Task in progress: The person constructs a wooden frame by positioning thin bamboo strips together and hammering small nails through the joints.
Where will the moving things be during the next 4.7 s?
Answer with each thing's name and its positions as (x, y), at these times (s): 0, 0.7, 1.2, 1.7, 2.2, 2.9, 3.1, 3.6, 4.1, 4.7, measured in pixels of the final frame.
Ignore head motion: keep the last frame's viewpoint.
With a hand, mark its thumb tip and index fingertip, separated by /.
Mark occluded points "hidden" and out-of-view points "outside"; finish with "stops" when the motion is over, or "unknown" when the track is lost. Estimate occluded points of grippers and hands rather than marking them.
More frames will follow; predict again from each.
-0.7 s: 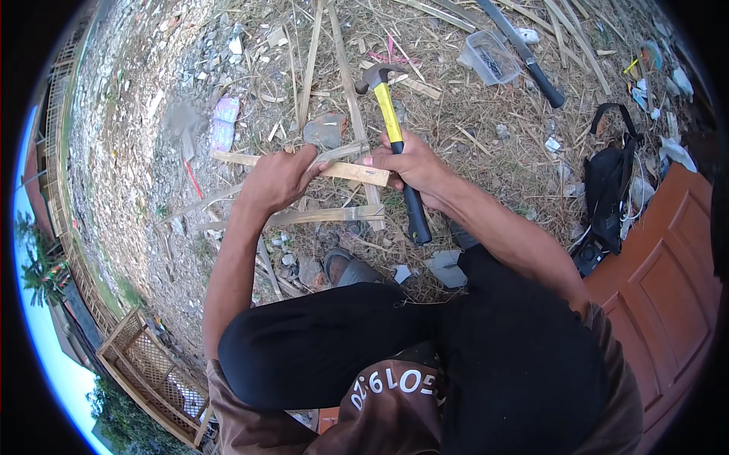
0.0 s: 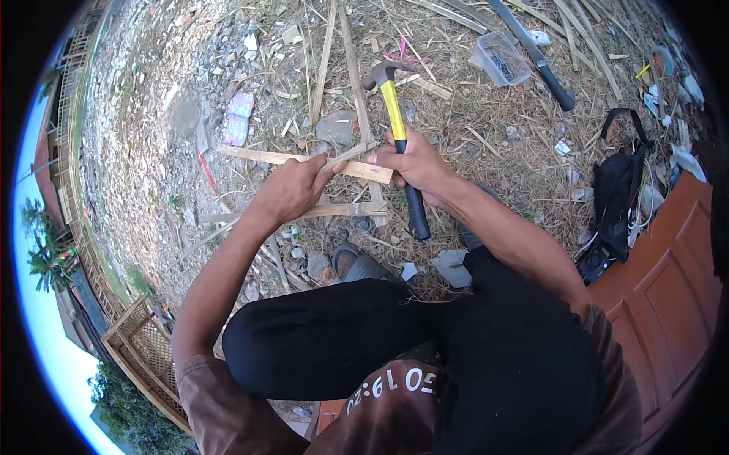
yellow and black claw hammer: (401, 146) (398, 157) (404, 156) (404, 154) (410, 171) (412, 163) (415, 161) (404, 159) (411, 154) (467, 105)
nailed bamboo frame: (360, 171) (358, 182) (367, 177) (367, 175) (373, 191) (373, 184) (374, 182) (367, 188) (367, 172) (320, 131)
thin bamboo strip: (290, 188) (304, 215) (313, 224) (264, 195) (216, 131) (237, 120) stops
left hand: (338, 166)/(321, 174) (340, 171)/(320, 205) (345, 166)/(333, 200) (343, 165)/(317, 172) (325, 150)/(287, 145) (238, 128)/(232, 92) (293, 156)/(289, 120) (349, 239)/(343, 173) (341, 224)/(338, 159) (283, 186)/(279, 121)
right hand: (367, 158)/(390, 144) (368, 169)/(389, 151) (376, 168)/(395, 152) (372, 168)/(387, 151) (383, 183)/(391, 167) (385, 175)/(405, 166) (387, 172)/(408, 163) (374, 173)/(393, 160) (381, 151)/(395, 148) (440, 106)/(447, 113)

